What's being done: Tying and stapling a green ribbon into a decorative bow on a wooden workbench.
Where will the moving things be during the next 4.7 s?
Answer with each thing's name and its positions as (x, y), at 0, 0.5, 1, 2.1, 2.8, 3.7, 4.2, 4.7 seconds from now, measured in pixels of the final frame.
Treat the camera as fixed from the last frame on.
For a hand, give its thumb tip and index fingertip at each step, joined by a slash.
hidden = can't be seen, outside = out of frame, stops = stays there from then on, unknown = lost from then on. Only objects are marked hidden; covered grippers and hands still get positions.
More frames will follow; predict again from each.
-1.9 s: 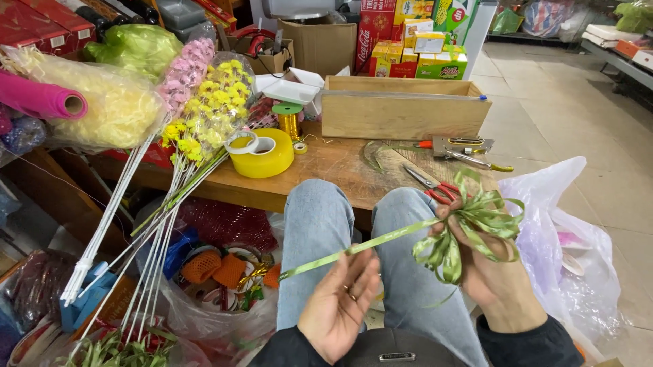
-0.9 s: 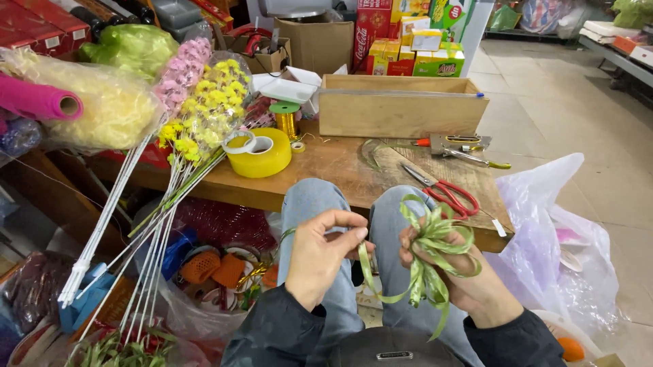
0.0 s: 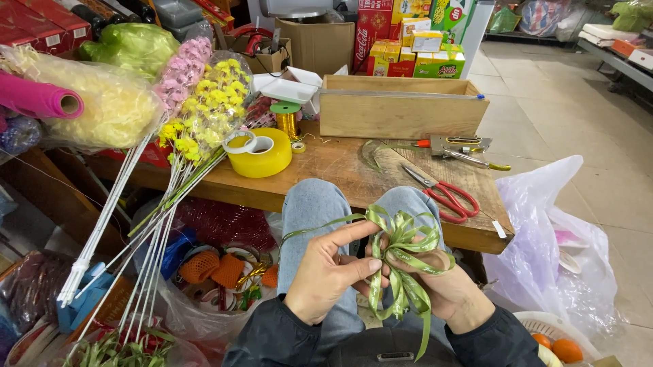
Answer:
green ribbon bow: (398, 255) (396, 255) (393, 239) (375, 189) (355, 87) (376, 109) (377, 103) (375, 102)
thin green ribbon strip: (370, 153) (370, 153) (370, 153) hidden (377, 141) (394, 98) (399, 89) (398, 86)
left hand: (377, 265)/(374, 220) (379, 265)/(373, 220) (388, 247)/(370, 237) (372, 187)/(367, 180) (360, 87)/(350, 92) (378, 108)/(373, 108) (375, 102)/(378, 103) (374, 102)/(376, 101)
right hand: (388, 257)/(379, 246) (387, 255)/(379, 243) (387, 235)/(395, 208) (385, 198)/(389, 182) (380, 155)/(379, 152) (391, 124)/(390, 122) (403, 115)/(401, 107) (408, 110)/(404, 107)

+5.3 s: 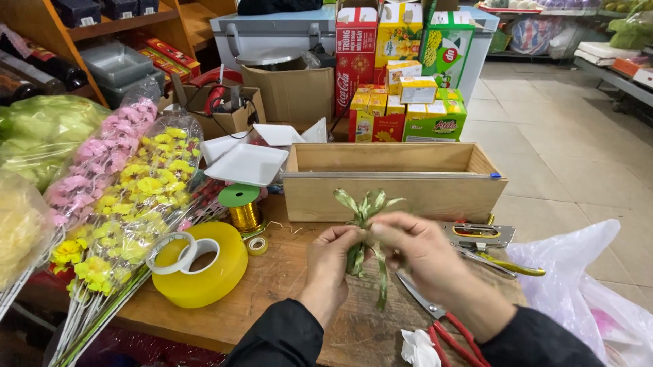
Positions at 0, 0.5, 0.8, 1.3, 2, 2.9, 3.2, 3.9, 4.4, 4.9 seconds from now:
green ribbon bow: (365, 230) (373, 231) (375, 230) (378, 235) (389, 234) (384, 250) (380, 250) (361, 249) (379, 283) (360, 323)
left hand: (363, 235)/(357, 232) (372, 230)/(367, 228) (376, 232)/(369, 229) (374, 237)/(372, 232) (381, 238)/(379, 230) (386, 253)/(378, 253) (380, 256)/(365, 248) (354, 250)/(355, 248) (376, 284)/(377, 283) (377, 312)/(376, 305)
right hand: (377, 230)/(372, 227) (380, 234)/(381, 235) (383, 230)/(386, 231) (381, 242)/(386, 238) (385, 240)/(393, 234) (372, 263)/(380, 238) (370, 265)/(375, 226) (402, 283)/(384, 280) (382, 256)/(375, 235) (377, 319)/(369, 322)

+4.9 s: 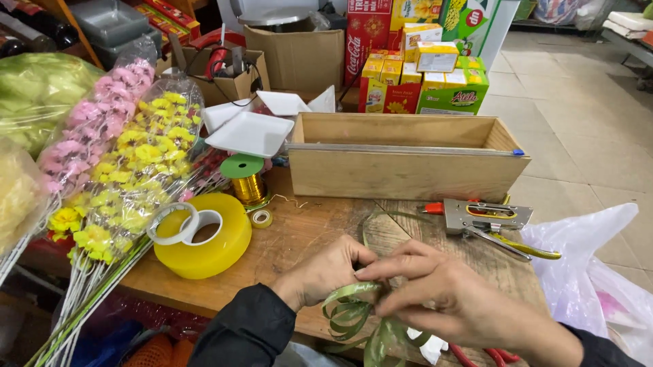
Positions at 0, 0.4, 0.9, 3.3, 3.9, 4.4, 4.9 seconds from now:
green ribbon bow: (369, 311) (388, 305) (385, 299) outside outside outside outside
left hand: (387, 299)/(387, 291) (383, 303)/(381, 298) (378, 301)/(381, 296) outside outside outside/(453, 364) outside
right hand: (390, 310)/(380, 312) (405, 246)/(397, 251) (392, 287)/(381, 273) outside outside (472, 344)/(460, 323) (464, 354)/(447, 335)

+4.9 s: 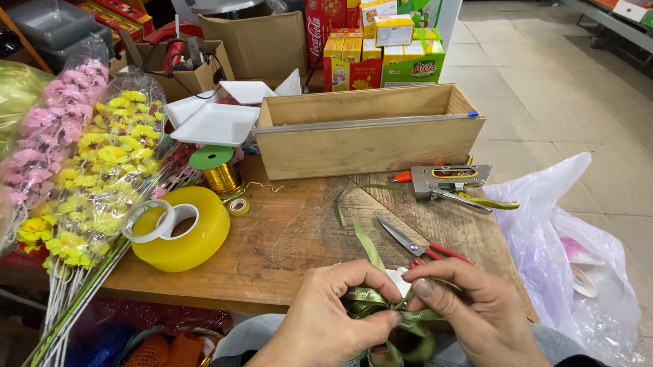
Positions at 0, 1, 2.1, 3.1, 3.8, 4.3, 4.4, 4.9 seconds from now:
green ribbon bow: (396, 316) (402, 327) (396, 332) (394, 266) (395, 220) (370, 197) (371, 201) (382, 218)
left hand: (398, 315)/(397, 300) (386, 294)/(380, 264) (395, 325)/(372, 305) (376, 242)/(369, 216) (368, 203)/(384, 192) (372, 194)/(359, 194) (370, 195)/(358, 199) (380, 212)/(379, 207)
right hand: (422, 290)/(408, 277) (460, 309)/(445, 310) (443, 315)/(427, 314) (418, 278)/(405, 252) (408, 190)/(412, 190) (385, 216)/(381, 193) (401, 199)/(398, 186) (395, 202)/(384, 177)

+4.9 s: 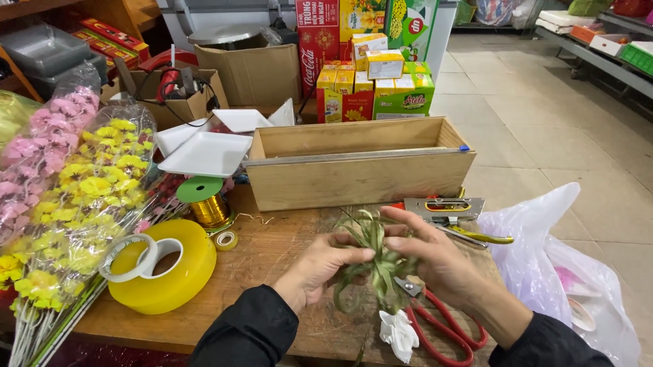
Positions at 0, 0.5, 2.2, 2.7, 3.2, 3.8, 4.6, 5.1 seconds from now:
green ribbon bow: (375, 259) (385, 240) (331, 225) (322, 222) (321, 218) (384, 175) (347, 244) (337, 234)
red-handled scissors: (419, 295) (419, 295) (419, 295) (419, 295) (419, 295) (419, 295) (417, 288) (406, 272)
left hand: (373, 253)/(372, 247) (381, 242)/(384, 240) (331, 229)/(319, 224) (311, 225)/(302, 220) (316, 218)/(313, 218) (354, 247)/(348, 227) (333, 247)/(337, 226) (337, 241)/(337, 196)
right hand: (389, 244)/(378, 214) (403, 228)/(403, 217) (445, 217)/(440, 195) unknown

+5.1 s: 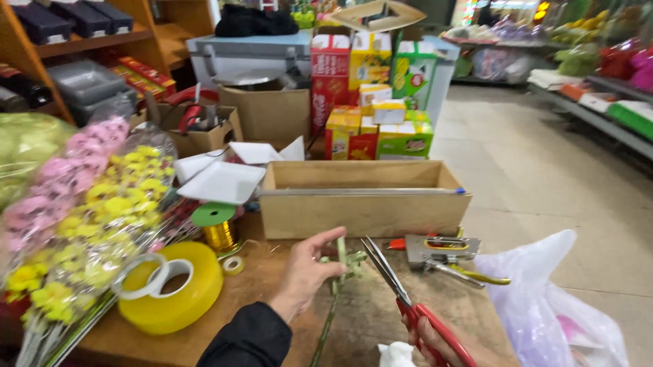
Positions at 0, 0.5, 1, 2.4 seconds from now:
green ribbon bow: (345, 265) (344, 284) (347, 287) (352, 281)
red-handled scissors: (408, 306) (389, 310) (386, 303) (389, 298)
left hand: (345, 271)/(346, 229) (350, 271)/(345, 226) (358, 269)/(353, 231) (360, 270)/(354, 226)
right hand: (422, 317)/(400, 315) (405, 320)/(379, 323) (410, 313)/(380, 335) (413, 301)/(383, 331)

